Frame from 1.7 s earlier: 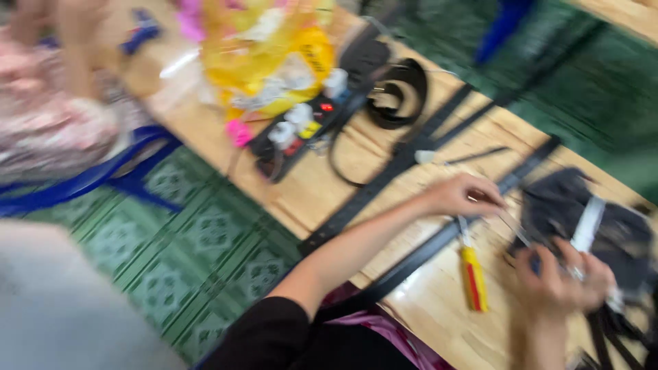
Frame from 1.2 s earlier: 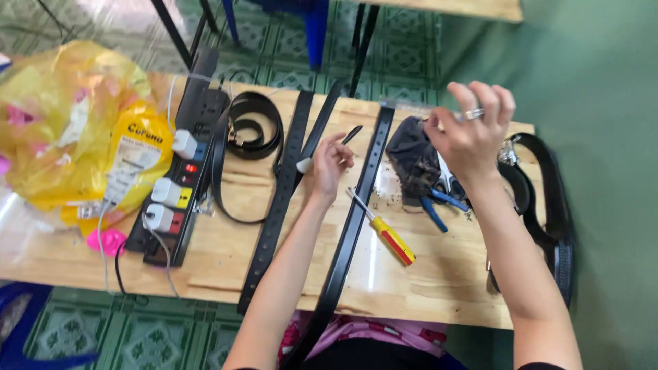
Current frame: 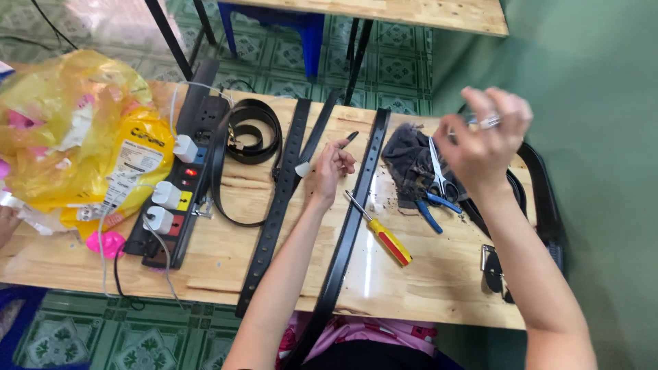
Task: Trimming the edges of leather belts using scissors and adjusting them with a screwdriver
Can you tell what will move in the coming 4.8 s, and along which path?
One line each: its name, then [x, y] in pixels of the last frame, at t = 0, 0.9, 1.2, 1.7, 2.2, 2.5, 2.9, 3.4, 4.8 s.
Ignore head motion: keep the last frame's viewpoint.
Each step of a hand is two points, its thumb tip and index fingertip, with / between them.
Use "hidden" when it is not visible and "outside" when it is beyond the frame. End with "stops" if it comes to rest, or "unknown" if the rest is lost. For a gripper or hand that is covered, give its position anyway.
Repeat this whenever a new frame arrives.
clear plastic ruler: hidden [321, 114] [308, 110] [304, 104] [313, 116] [348, 115] [387, 114] [379, 128] [393, 144]
left hand: [330, 146]/[346, 141] [338, 148]/[352, 144] [350, 155]/[351, 144] [358, 160]/[358, 148] [356, 158]/[358, 148] [344, 153]/[360, 149] [332, 147]/[353, 147] stops
right hand: [451, 117]/[449, 127] [355, 115]/[358, 121] [335, 107]/[340, 114] [333, 101]/[337, 108] [348, 113]/[353, 121] [379, 122]/[382, 130] [409, 104]/[410, 109] [405, 122]/[411, 129] [420, 133]/[426, 137]

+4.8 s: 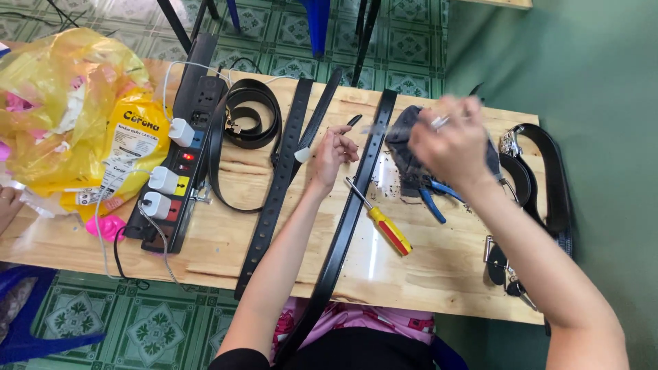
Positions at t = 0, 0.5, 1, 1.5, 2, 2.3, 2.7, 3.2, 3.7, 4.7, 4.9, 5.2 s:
clear plastic ruler: [391, 131] [404, 123] [418, 114] [231, 151] [82, 180] outside outside outside outside hidden hidden hidden
yellow and red screwdriver: [380, 219] [380, 219] [380, 219] [380, 219] [380, 219] [380, 219] [380, 219] [380, 219] [380, 219] [384, 221] [394, 225] [399, 223]
left hand: [328, 130]/[349, 127] [332, 130]/[350, 128] [328, 131]/[348, 127] [368, 154]/[372, 143] [118, 173]/[103, 170] [10, 202]/outside [14, 197]/[3, 195] [255, 228]/[256, 227] [352, 208]/[336, 194] [370, 179]/[363, 175] [362, 170]/[362, 159] [360, 163]/[361, 155]
right hand: [423, 117]/[429, 122] [443, 93]/[449, 103] [436, 118]/[438, 127] [411, 167]/[412, 170] [434, 194]/[433, 182] [425, 197]/[420, 186] [422, 200]/[418, 190] [422, 199]/[418, 189] [424, 199]/[419, 193] [387, 236]/[384, 209] [396, 224]/[394, 210] [403, 218]/[398, 211]

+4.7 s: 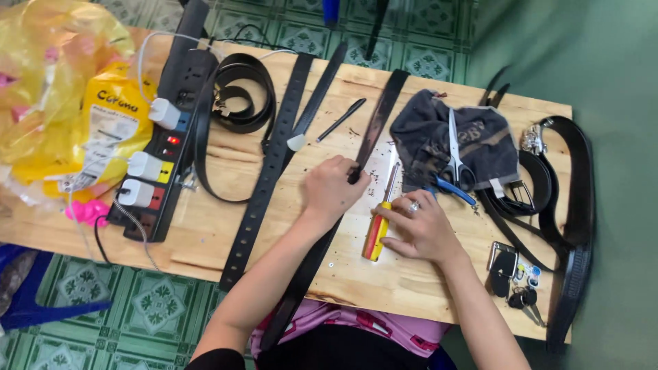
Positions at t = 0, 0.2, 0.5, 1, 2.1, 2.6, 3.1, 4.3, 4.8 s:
black leather belt strap: [335, 213] [341, 209] [341, 208] [344, 208] [346, 204] [339, 204] [344, 200] [333, 206] [336, 206]
yellow and red screwdriver: [380, 218] [391, 222] [396, 221] stops
black-handled scissors: [455, 158] [455, 158] [455, 158] [455, 158] [455, 158] [455, 158] [465, 160] [448, 163] [455, 180]
left hand: [365, 174]/[358, 168] [357, 163]/[358, 151] [356, 154]/[357, 146] [370, 172]/[364, 153] [364, 169]/[370, 138] [365, 164]/[364, 153] [367, 165]/[363, 157] [360, 165]/[362, 156] [353, 157]/[365, 158]
right hand: [379, 238]/[378, 208] [390, 225]/[390, 209] [398, 219]/[394, 210] [471, 340]/[444, 327] outside [469, 166]/[475, 161] [461, 185]/[480, 143] [433, 200]/[442, 145] [448, 181]/[438, 167]

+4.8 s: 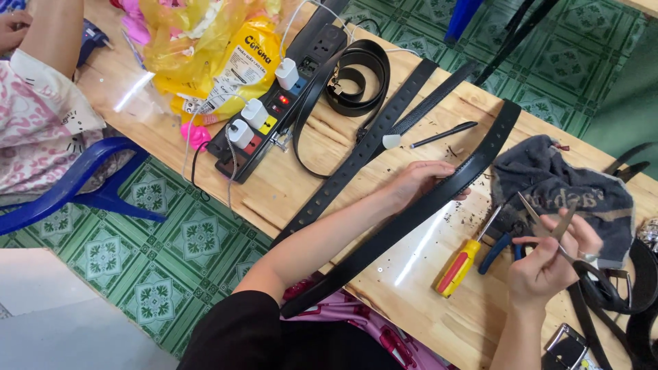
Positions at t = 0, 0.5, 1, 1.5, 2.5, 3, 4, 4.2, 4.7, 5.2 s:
black-handled scissors: [555, 238] [548, 234] [560, 241] [521, 229] [501, 215] [493, 212] [489, 220] [493, 227] [487, 215] [487, 208]
left hand: [453, 173]/[463, 180] [449, 173]/[456, 168] [449, 172]/[457, 168] [446, 171]/[456, 167] [453, 182]/[464, 175] [454, 183]/[466, 177] [461, 184]/[474, 180] [461, 186]/[473, 181] [457, 184]/[470, 183] [454, 176]/[463, 187]
right hand: [558, 236]/[547, 217] [544, 242]/[525, 231] [554, 245]/[554, 217] [520, 238]/[514, 215] [514, 225]/[505, 212] [501, 223]/[495, 209] [483, 235]/[489, 214] [493, 233]/[496, 213] [492, 232]/[487, 208] [488, 218]/[479, 212]

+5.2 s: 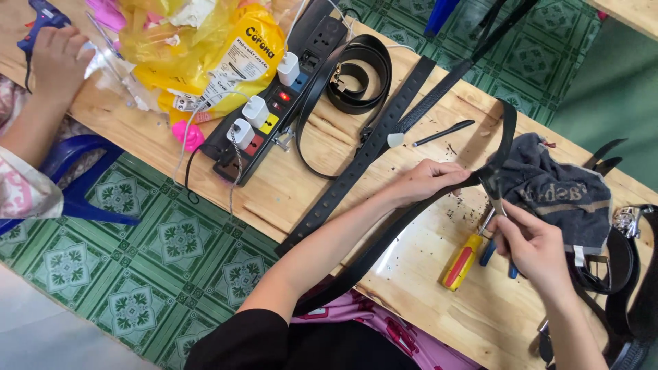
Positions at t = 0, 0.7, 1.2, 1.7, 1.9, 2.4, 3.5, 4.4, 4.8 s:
black leather belt strap: [416, 210] [410, 209] [414, 205] [415, 207] [426, 208] [432, 209] [421, 222] [410, 223] [419, 219]
black-handled scissors: [499, 208] [497, 196] [493, 195] [509, 215] [511, 220] [536, 232] [529, 224] [532, 227] [520, 227]
left hand: [466, 176]/[473, 187] [475, 172]/[468, 191] [472, 169]/[467, 188] [469, 176]/[478, 183] [471, 178]/[481, 178] [478, 176]/[484, 172] [476, 178]/[482, 171] [465, 174]/[471, 169] [474, 176]/[484, 173]
right hand: [501, 217]/[491, 211] [512, 214]/[501, 195] [513, 207]/[500, 194] [506, 215]/[495, 206] [514, 218]/[501, 213] [552, 222]/[549, 200] [534, 232]/[525, 202] [539, 231]/[538, 202] [531, 231]/[528, 205]

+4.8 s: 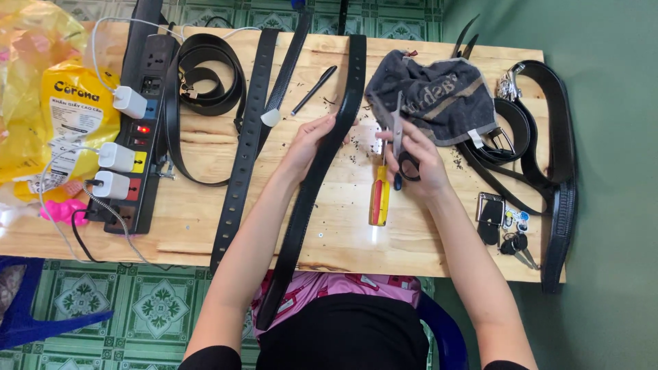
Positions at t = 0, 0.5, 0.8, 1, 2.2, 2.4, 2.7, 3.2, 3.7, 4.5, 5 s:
black leather belt strap: [315, 179] [320, 162] [327, 150] [330, 137] [336, 129] [336, 129] [329, 133] [326, 140] [313, 156] [302, 166] [306, 161]
black-handled scissors: [397, 140] [385, 139] [383, 135] [384, 131] [383, 131] [384, 132] [382, 135] [386, 136] [378, 119] [372, 127] [367, 117]
left hand: [337, 115]/[347, 108] [339, 110]/[353, 105] [342, 111]/[350, 104] [340, 106]/[351, 99] [342, 111]/[351, 104] [343, 108]/[353, 101] [345, 113]/[354, 104] [346, 115]/[354, 100] [335, 142]/[352, 107] [320, 129]/[343, 106] [322, 133]/[344, 113]
right hand: [406, 139]/[394, 117] [394, 147]/[383, 128] [395, 145]/[381, 128] [396, 142]/[380, 126] [395, 141]/[379, 126] [396, 143]/[380, 127] [397, 149]/[380, 133] [397, 146]/[380, 128] [389, 133]/[376, 116] [377, 132]/[368, 116] [387, 123]/[368, 115]

